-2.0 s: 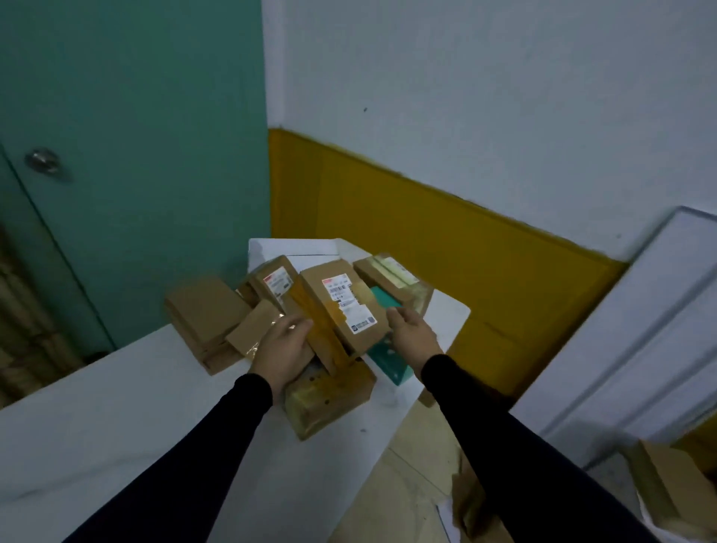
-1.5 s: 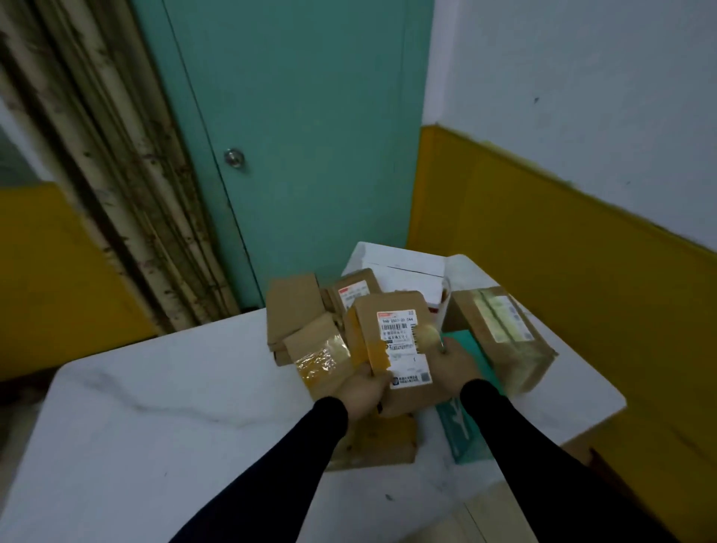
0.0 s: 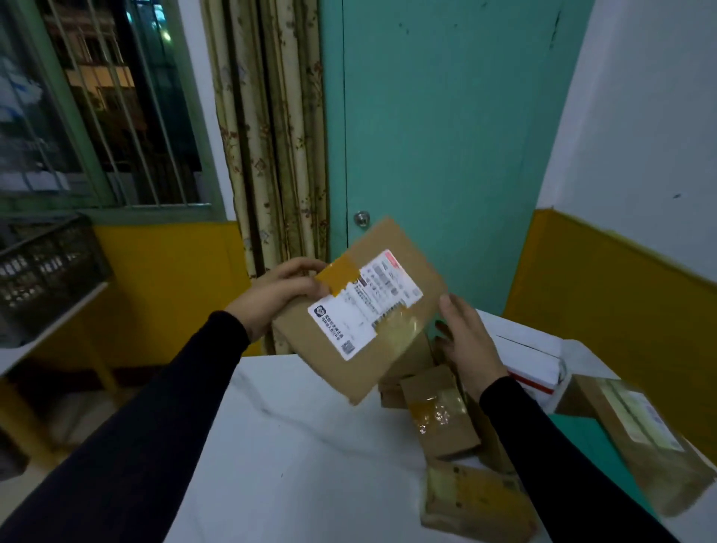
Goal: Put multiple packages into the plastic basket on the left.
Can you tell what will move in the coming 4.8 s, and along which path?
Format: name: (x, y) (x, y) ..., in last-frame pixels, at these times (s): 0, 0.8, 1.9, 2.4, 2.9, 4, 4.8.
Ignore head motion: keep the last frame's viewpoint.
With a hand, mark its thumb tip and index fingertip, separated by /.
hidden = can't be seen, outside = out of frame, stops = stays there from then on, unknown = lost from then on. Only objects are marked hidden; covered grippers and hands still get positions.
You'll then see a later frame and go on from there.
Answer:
brown cardboard box with white label and yellow tape: (361, 310) (366, 312) (77, 432) outside outside outside outside
left hand: (330, 292)/(333, 271) (329, 308)/(294, 286) outside outside outside outside outside
right hand: (441, 295)/(439, 289) (410, 305)/(394, 295) (107, 385)/(117, 370) outside outside outside outside

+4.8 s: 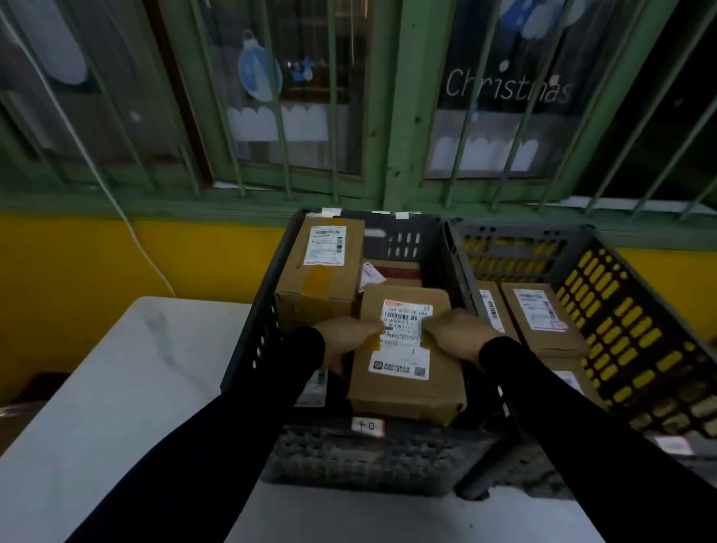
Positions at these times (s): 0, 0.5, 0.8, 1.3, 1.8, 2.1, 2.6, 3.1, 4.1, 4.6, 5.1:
brown cardboard box with white label and yellow tape: (404, 353) (388, 370) (388, 370) (407, 305) (402, 279) (397, 274) (396, 263) (393, 264) hidden hidden hidden
left hand: (384, 322)/(383, 333) (372, 354)/(366, 362) (371, 355)/(366, 364) (389, 285)/(388, 290) (387, 323)/(392, 290) (379, 296)/(382, 272) (380, 288)/(379, 262) (468, 248)/(472, 228) unknown
right hand: (418, 312)/(433, 324) (405, 356)/(402, 361) (407, 357)/(408, 358) (418, 282)/(446, 273) (403, 294)/(411, 271) (407, 309)/(400, 273) (406, 299)/(397, 259) (541, 263)/(554, 239) unknown

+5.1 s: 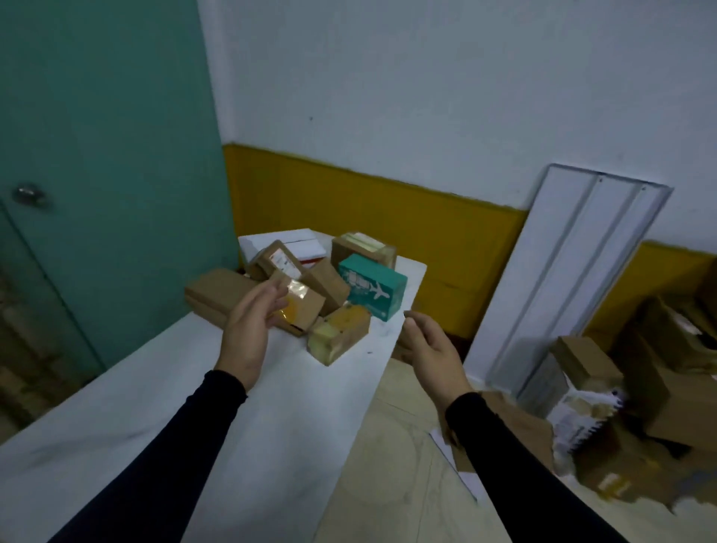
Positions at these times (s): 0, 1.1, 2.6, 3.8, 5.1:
small taped cardboard box with red-outlined sticker: (295, 303) (288, 306) (236, 235) (244, 210) hidden
left hand: (269, 285)/(282, 275) (272, 285)/(269, 301) (243, 232)/(237, 230) (265, 212)/(247, 227) unknown
right hand: (408, 315)/(400, 311) (306, 261)/(303, 274) (266, 212)/(261, 216) (272, 197)/(260, 186) unknown

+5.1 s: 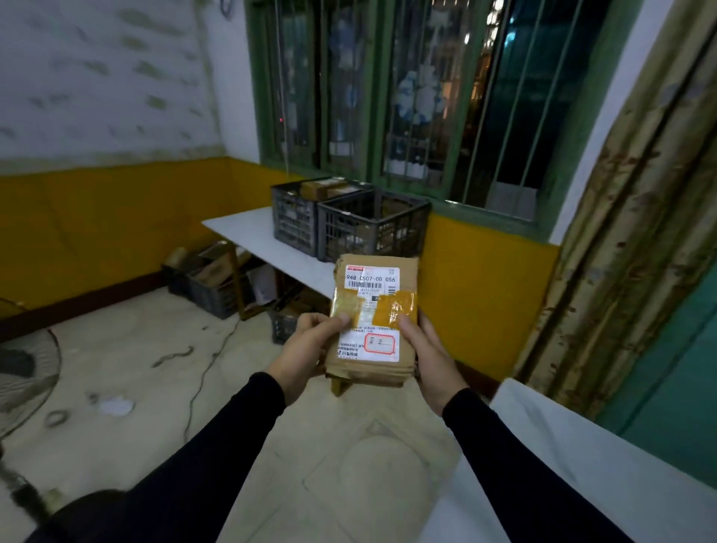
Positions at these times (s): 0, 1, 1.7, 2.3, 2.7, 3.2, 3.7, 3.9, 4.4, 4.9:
small taped cardboard box with red-outlined sticker: (373, 319) (273, 197) (292, 158) (315, 172) (313, 200) (305, 199) (294, 193) stops
left hand: (349, 313)/(335, 322) (263, 192)/(262, 203) (284, 157)/(281, 161) (309, 167)/(315, 171) (311, 195)/(313, 202) (305, 193)/(303, 200) (292, 188)/(292, 192) (295, 185)/(296, 188) (311, 157)/(316, 161) (336, 154)/(345, 157)
right hand: (395, 315)/(392, 298) (284, 197)/(285, 195) (302, 162)/(301, 160) (322, 164)/(326, 175) (322, 194)/(319, 201) (312, 196)/(312, 197) (298, 194)/(296, 194) (297, 193)/(294, 195) (326, 164)/(328, 168) (341, 164)/(351, 168)

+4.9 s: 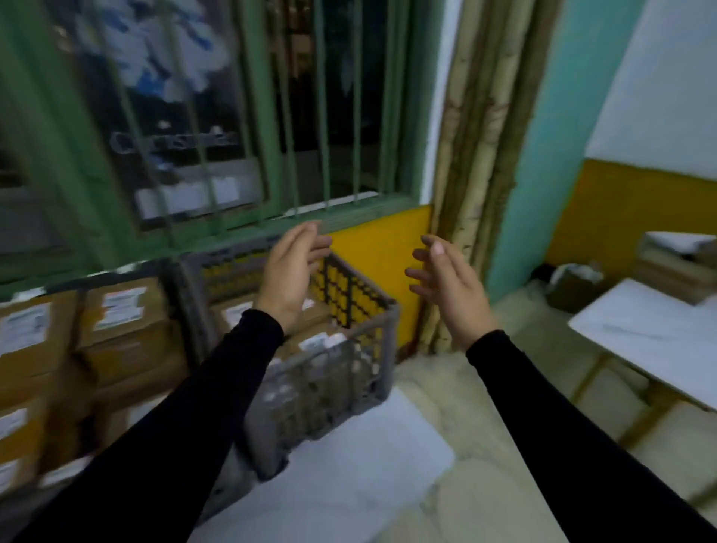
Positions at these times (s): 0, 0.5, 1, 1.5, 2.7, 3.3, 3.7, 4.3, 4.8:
left hand: (310, 228)/(322, 225) outside outside outside outside outside outside outside outside
right hand: (433, 244)/(421, 239) outside outside outside outside outside outside outside outside

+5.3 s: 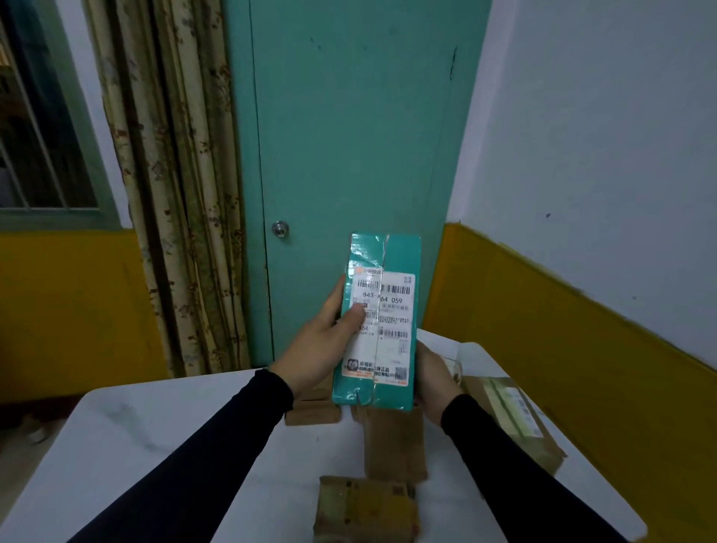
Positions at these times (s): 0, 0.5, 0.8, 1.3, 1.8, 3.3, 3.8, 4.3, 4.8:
teal box with white airplane print: (379, 322) (377, 336) (325, 326) (153, 357) outside outside outside outside outside
left hand: (363, 303)/(355, 269) (358, 321)/(348, 278) (302, 314)/(306, 296) (120, 351)/(116, 350) outside unknown
right hand: (399, 329)/(377, 340) (388, 342)/(366, 351) (349, 313)/(325, 324) (168, 346)/(146, 354) outside outside outside outside outside

